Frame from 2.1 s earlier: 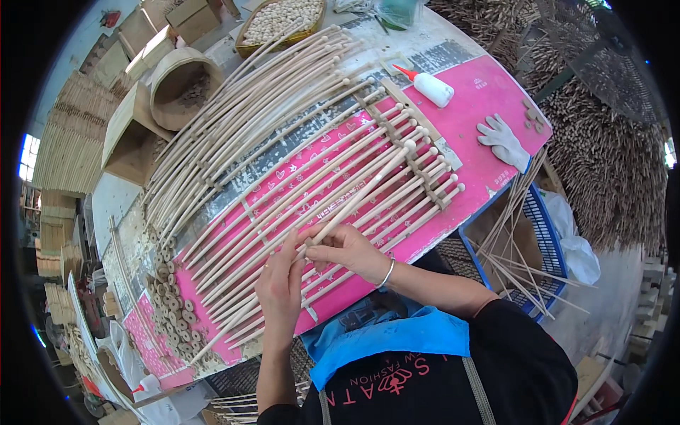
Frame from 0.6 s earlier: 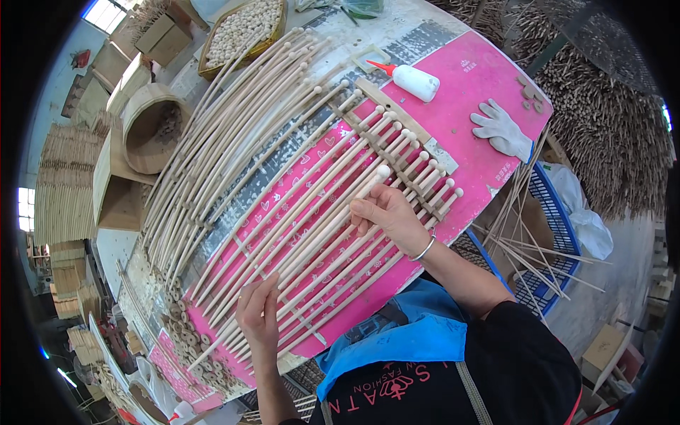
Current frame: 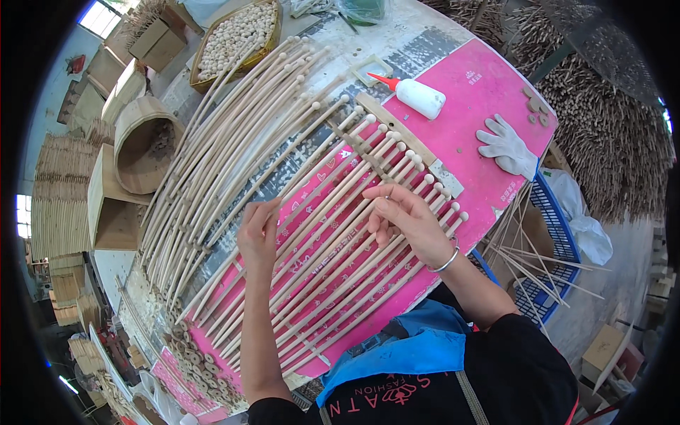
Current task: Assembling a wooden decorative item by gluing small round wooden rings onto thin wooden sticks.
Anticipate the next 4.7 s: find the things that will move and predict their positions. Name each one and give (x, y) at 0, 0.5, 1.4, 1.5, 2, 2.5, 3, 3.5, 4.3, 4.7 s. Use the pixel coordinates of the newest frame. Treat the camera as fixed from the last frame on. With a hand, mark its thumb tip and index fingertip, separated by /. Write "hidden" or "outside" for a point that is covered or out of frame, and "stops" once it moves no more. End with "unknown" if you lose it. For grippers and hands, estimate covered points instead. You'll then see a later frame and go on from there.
white glue bottle with red nozzle: (416, 97) (416, 97) (416, 97) (416, 97) (415, 97) (425, 94) (403, 95) (386, 104) (383, 105) (433, 95)
thin wooden stick with ball tip: (249, 194) (249, 194) (245, 197) (242, 202) (254, 199) (261, 198) (265, 196) stops
left hand: (276, 212)/(278, 200) (282, 208)/(285, 195) (234, 209)/(240, 197) (234, 211)/(240, 198) (249, 206)/(253, 195) (254, 205)/(257, 195) (258, 204)/(262, 193) stops
right hand: (381, 200)/(367, 197) (376, 205)/(360, 204) (354, 217)/(339, 219) (352, 214)/(336, 213) (432, 101)/(433, 90) (424, 107)/(428, 85) (411, 110)/(409, 82) (399, 115)/(387, 86) (399, 114)/(384, 87) (435, 106)/(439, 85)

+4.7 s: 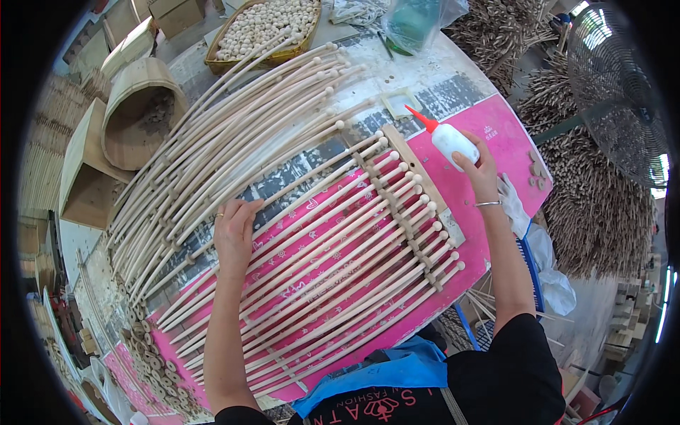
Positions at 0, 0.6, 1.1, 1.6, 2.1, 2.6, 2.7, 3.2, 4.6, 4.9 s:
thin wooden stick with ball tip: (258, 206) (241, 213) (287, 294) (265, 351) (296, 351) (301, 359) (298, 360) (300, 354) (249, 211) (260, 200)
small round wooden ring: (354, 151) hidden hidden hidden (301, 341) (349, 309) (350, 311) (357, 305) (348, 145) (349, 147)
left hand: (251, 215)/(259, 203) (234, 232)/(241, 214) (214, 362)/(198, 341) (284, 353)/(264, 333) (284, 368)/(263, 344) (273, 381)/(256, 357) (271, 380)/(257, 358) (271, 375)/(262, 355) (254, 214)/(258, 202) (266, 201)/(270, 190)
right hand: (453, 154)/(460, 134) (417, 178)/(412, 162) (370, 233)/(347, 243) (319, 318)/(300, 322) (308, 350)/(291, 330) (351, 320)/(340, 302) (353, 323)/(338, 299) (363, 311)/(347, 297) (377, 258)/(364, 258) (376, 260)/(362, 257)

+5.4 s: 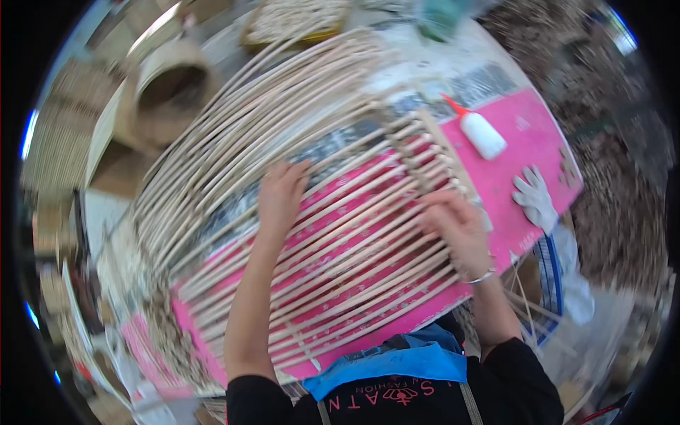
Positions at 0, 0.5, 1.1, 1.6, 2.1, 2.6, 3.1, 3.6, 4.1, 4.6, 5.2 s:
white glue bottle with red nozzle: (480, 134) (500, 123) (302, 150) (217, 221) (219, 232) (220, 234) (220, 236) (220, 240) (222, 244) (226, 249) (229, 259)
thin wooden stick with ball tip: (290, 185) (273, 195) (276, 199) hidden hidden hidden hidden hidden hidden hidden hidden
left hand: (308, 180)/(310, 166) (312, 192)/(295, 168) (297, 201)/(279, 182) (278, 198)/(255, 183) (284, 203)/(251, 188) (281, 202)/(250, 185) (286, 197)/(257, 177) (292, 194)/(266, 172) (294, 190)/(270, 167) (299, 193)/(277, 170) (304, 199)/(285, 175)
right hand: (440, 205)/(433, 196) (502, 134)/(509, 117) (311, 174)/(300, 133) (220, 243)/(199, 216) (222, 249)/(199, 229) (223, 252)/(200, 233) (222, 252)/(198, 235) (225, 257)/(199, 240) (224, 262)/(200, 245) (228, 264)/(203, 248) (231, 276)/(206, 258)

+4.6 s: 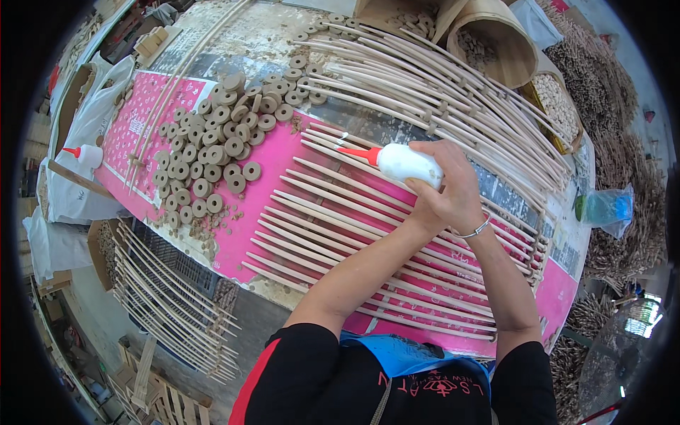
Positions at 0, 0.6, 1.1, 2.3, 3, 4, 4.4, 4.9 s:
white glue bottle with red nozzle: (405, 166) (400, 177) (395, 183) (388, 196) (380, 206) (367, 215) (368, 221) (365, 225)
left hand: (471, 196)/(474, 167) (466, 201)/(470, 173) stops
right hand: (412, 183)/(416, 149) (406, 195)/(410, 159) (403, 202)/(404, 166) (398, 216)/(396, 178) (392, 224)/(388, 187) (382, 231)/(373, 197) (382, 237)/(371, 202) (381, 238)/(365, 203)

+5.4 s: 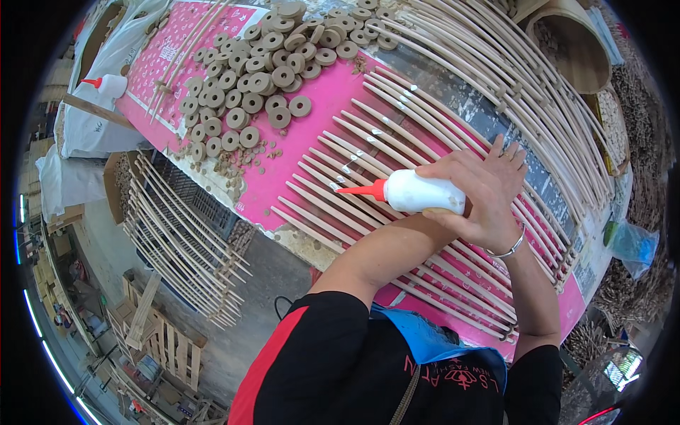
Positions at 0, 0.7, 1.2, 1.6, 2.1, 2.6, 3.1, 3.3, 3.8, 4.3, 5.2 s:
white glue bottle with red nozzle: (419, 192) (406, 198) (399, 200) (384, 204) (379, 209) (381, 208) (589, 278) (574, 298) stops
thin wooden stick with ball tip: hidden hidden hidden hidden hidden hidden hidden (461, 140) (461, 140) (473, 156) (476, 151)
left hand: (515, 184)/(520, 167) (515, 183)/(519, 166) (517, 180)/(521, 167) (520, 185)/(521, 166) (520, 184)/(521, 166) (524, 182)/(525, 169) (496, 173)/(507, 156) (494, 169)/(503, 153) (496, 170)/(506, 153) (498, 143)/(506, 127) (351, 30)/(353, 11)
right hand: (431, 211)/(424, 171) (423, 215)/(410, 171) (414, 218)/(402, 175) (399, 222)/(383, 181) (399, 227)/(382, 186) (395, 227)/(377, 187) (566, 279)/(581, 266) (563, 293)/(572, 296) (567, 253)/(573, 248) (527, 196)/(529, 191) (532, 196)/(533, 192)

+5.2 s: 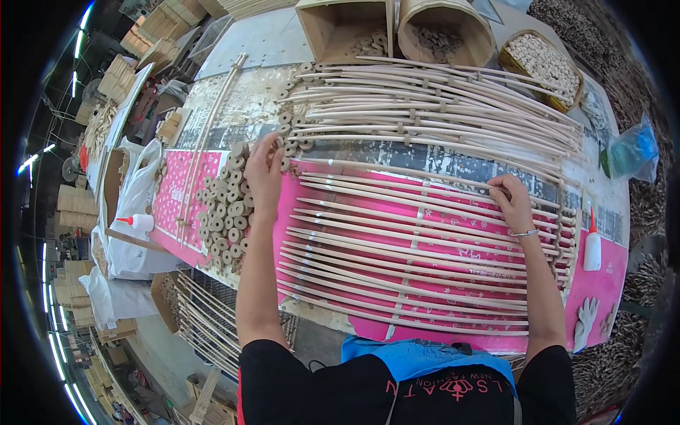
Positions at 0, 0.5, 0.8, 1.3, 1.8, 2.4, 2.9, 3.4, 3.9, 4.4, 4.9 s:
thin wooden stick with ball tip: (446, 191) (446, 191) (446, 191) (446, 191) (446, 191) (446, 191) (446, 191) (443, 191) (440, 178) (447, 182) (435, 183)
thin wooden stick with ball tip: (443, 178) (447, 175) (442, 172) (444, 170) (446, 174) (449, 170) (441, 163) stops
small round wooden ring: (278, 142) (307, 154) (313, 154) (315, 153) (331, 157) (336, 153) (340, 148) (340, 148) (340, 148) (340, 148) hidden
small round wooden ring: hidden hidden hidden hidden hidden hidden (280, 159) (278, 163) (287, 156) (304, 158) (296, 165)
left hand: (279, 149)/(275, 134) (304, 150)/(296, 133) (312, 152)/(287, 134) (311, 151)/(293, 130) (324, 160)/(321, 135) (336, 163)/(338, 146) (282, 161)/(280, 145) (280, 172)/(278, 157) (282, 159)/(286, 149) (298, 157)/(287, 142) (296, 162)/(274, 140)
right hand: (492, 190)/(492, 186) (493, 188)/(493, 183) (490, 184)/(491, 179) (478, 177)/(481, 177) (485, 186)/(489, 180) (487, 180)/(490, 177) (491, 194)/(492, 189) (485, 201)/(487, 196) (488, 193)/(488, 188) (484, 197)/(486, 189) (470, 191)/(472, 187)

